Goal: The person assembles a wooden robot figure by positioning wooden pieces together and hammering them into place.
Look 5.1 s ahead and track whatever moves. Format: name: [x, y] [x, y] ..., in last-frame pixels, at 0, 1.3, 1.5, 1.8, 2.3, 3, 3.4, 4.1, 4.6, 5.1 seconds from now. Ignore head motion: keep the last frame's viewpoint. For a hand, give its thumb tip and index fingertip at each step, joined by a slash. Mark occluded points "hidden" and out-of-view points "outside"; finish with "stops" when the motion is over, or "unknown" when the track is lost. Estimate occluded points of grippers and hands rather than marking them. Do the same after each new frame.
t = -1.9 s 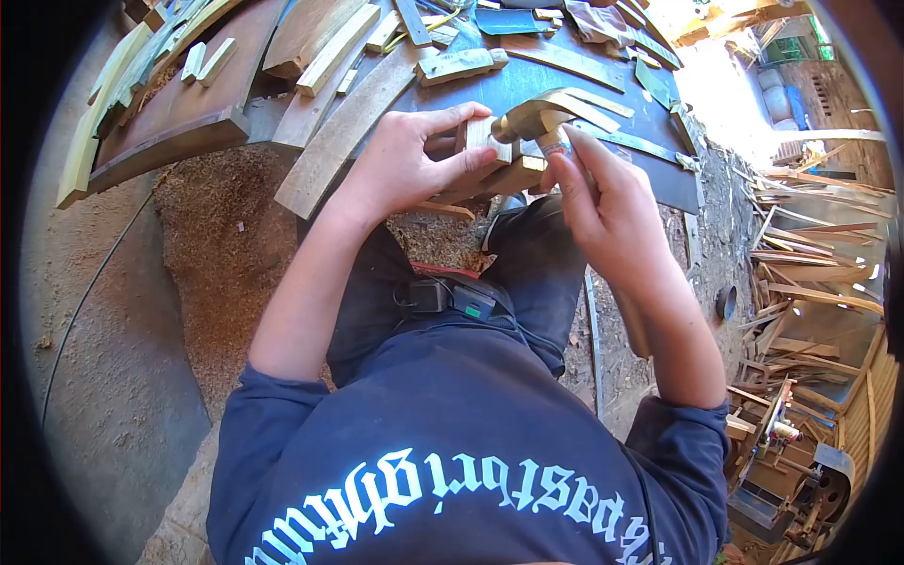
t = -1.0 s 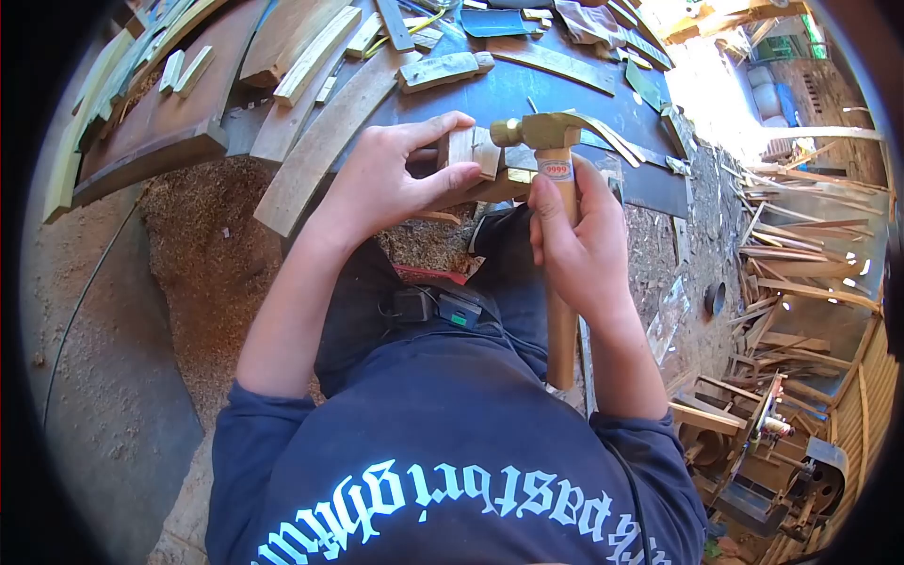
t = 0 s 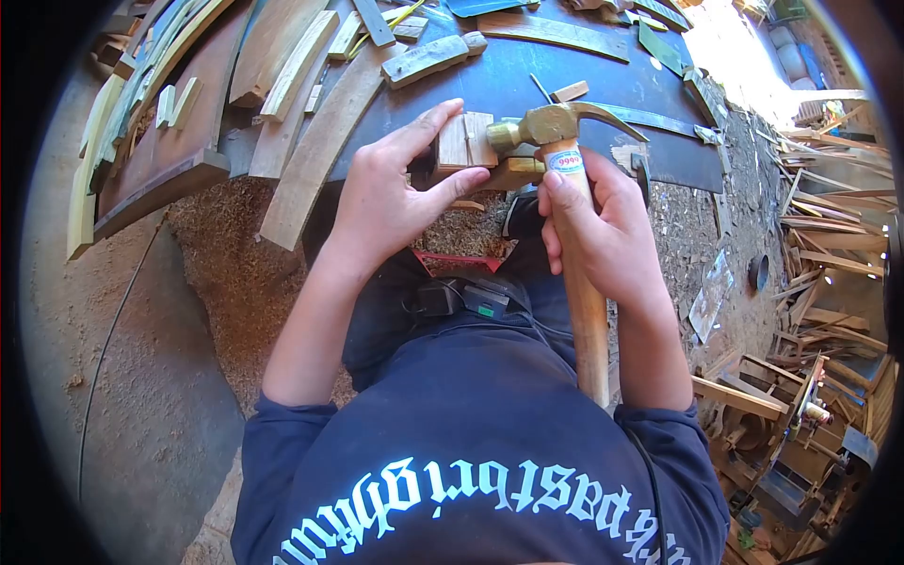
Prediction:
claw hammer with wooden handle: [576, 233] [576, 226] [570, 205] [628, 176] [548, 193] [605, 172] [613, 165] [620, 138] [663, 118] [643, 106]
left hand: [476, 173]/[456, 107] [479, 169]/[465, 116] [480, 171]/[463, 118] [482, 168]/[462, 115] [484, 173]/[464, 118] [479, 171]/[460, 113] [482, 173]/[457, 115] [480, 175]/[468, 110] [478, 171]/[461, 104] [450, 178]/[446, 110]
right hand: [546, 170]/[539, 178] [529, 173]/[529, 169] [520, 175]/[525, 148] [591, 156]/[588, 125] [528, 164]/[529, 137] [559, 154]/[565, 142] [550, 168]/[558, 132] [581, 130]/[591, 112] [620, 88]/[631, 62] [501, 169]/[490, 100]

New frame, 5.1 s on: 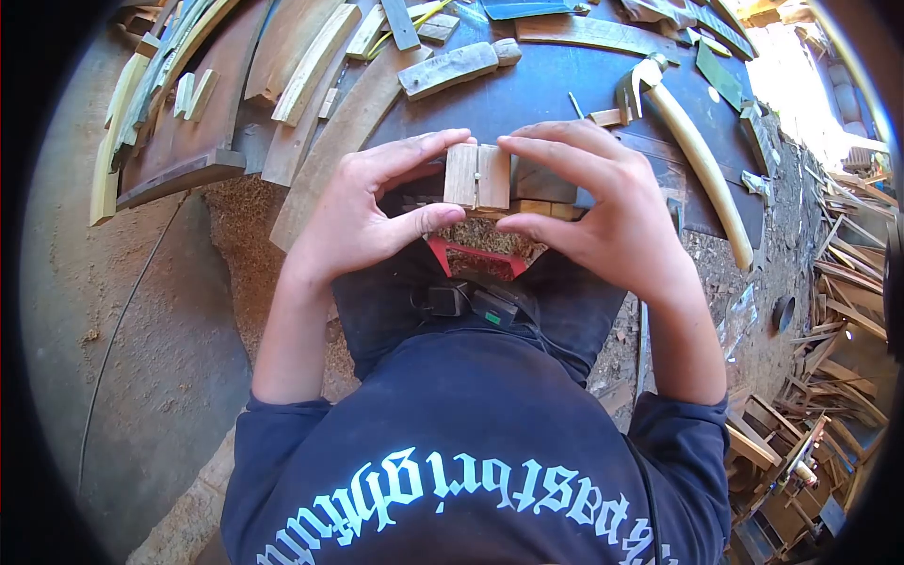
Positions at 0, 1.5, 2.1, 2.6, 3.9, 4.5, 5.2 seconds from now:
wooden robot figure: [497, 184] [494, 180] [494, 182] [487, 184] [477, 179] [486, 183] [491, 190]
left hand: [455, 218]/[461, 136] [456, 214]/[465, 137] [443, 211]/[492, 138] [429, 168]/[512, 165] [434, 182]/[471, 162] [442, 165]/[498, 155] [441, 213]/[459, 142]
right hand: [509, 219]/[505, 139] [498, 210]/[497, 139] [514, 209]/[518, 172] [477, 212]/[524, 186] [442, 200]/[501, 209] [444, 197]/[505, 207] [499, 218]/[500, 137]

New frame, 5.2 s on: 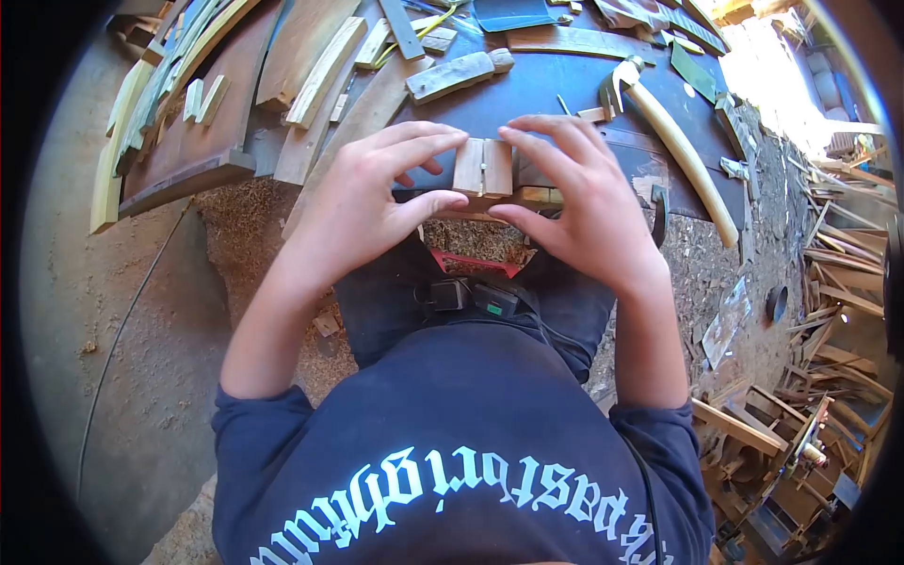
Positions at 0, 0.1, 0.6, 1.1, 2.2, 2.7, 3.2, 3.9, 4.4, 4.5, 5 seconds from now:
left hand: [452, 200]/[468, 135] [452, 196]/[465, 135] [455, 191]/[465, 135] [463, 195]/[467, 146] [464, 198]/[475, 143] [471, 195]/[476, 146] [482, 204]/[465, 129] [459, 201]/[446, 120] [460, 198]/[447, 117] [461, 201]/[450, 123] [456, 199]/[464, 134]
right hand: [506, 200]/[505, 128] [501, 198]/[502, 135] [516, 200]/[513, 152] [510, 198]/[505, 155] [510, 198]/[506, 156] [511, 199]/[506, 157] [511, 202]/[508, 157] [509, 197]/[506, 142] [510, 199]/[507, 154] stops

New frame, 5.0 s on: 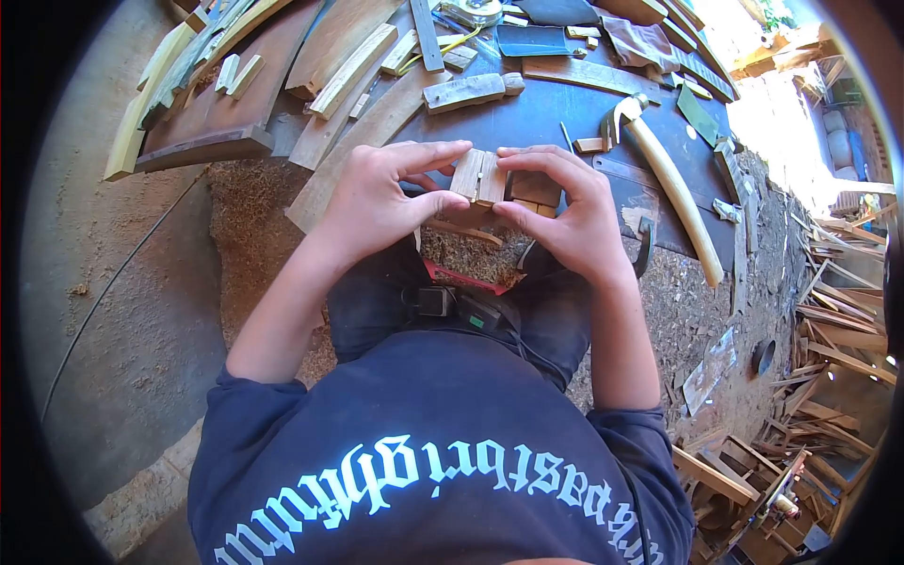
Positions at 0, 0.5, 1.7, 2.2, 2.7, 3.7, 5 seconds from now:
wooden robot figure: [497, 186] [494, 193] [494, 187] [507, 193] [478, 262] [485, 467] [536, 89]
left hand: [451, 202]/[468, 144] [436, 179]/[474, 139] [444, 190]/[469, 142] [444, 219]/[443, 169] [423, 219]/[485, 260] [460, 554]/[451, 427] [529, 168]/[494, 87]
right hand: [499, 211]/[501, 164] [501, 213]/[502, 168] [505, 212]/[508, 178] [528, 227]/[548, 157] [513, 282]/[504, 234] [640, 496]/[577, 367] [559, 178]/[575, 150]

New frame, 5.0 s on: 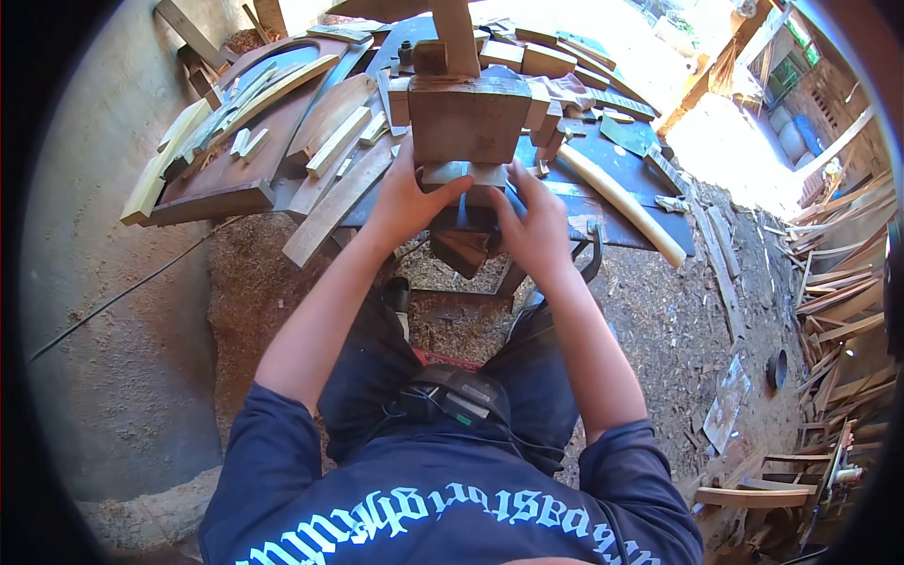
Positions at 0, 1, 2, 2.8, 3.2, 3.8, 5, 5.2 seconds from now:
wooden robot arm piece: [423, 152] [423, 152] [423, 152] [423, 152] [411, 144] [379, 131] [388, 134] [387, 122]
left hand: [471, 183]/[438, 132] [433, 165]/[423, 169] [421, 187]/[409, 177] [396, 178]/[375, 151] [398, 156]/[381, 142] [362, 112]/[356, 87] [383, 117]/[373, 88] [382, 121]/[369, 89]
right hand: [498, 190]/[506, 166] [499, 120]/[498, 84] [416, 511]/[372, 557] [456, 359]/[447, 350] [465, 338]/[455, 326] [479, 94]/[471, 68] [456, 123]/[433, 81] [453, 124]/[427, 83]

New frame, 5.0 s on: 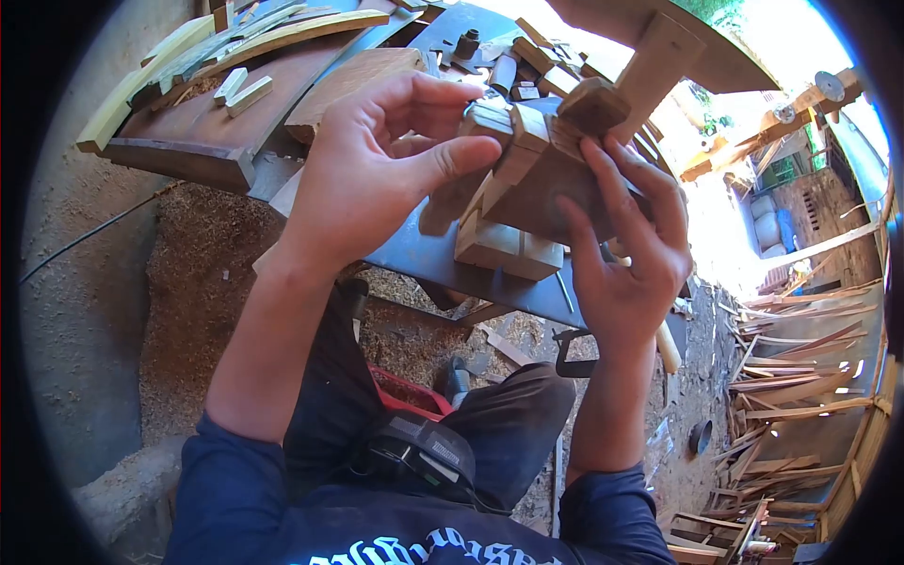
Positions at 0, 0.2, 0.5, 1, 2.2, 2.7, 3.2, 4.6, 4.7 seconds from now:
wooden robot arm piece: [463, 167] [473, 151] [467, 168] [473, 157] [460, 168] [460, 168] [460, 168] hidden hidden

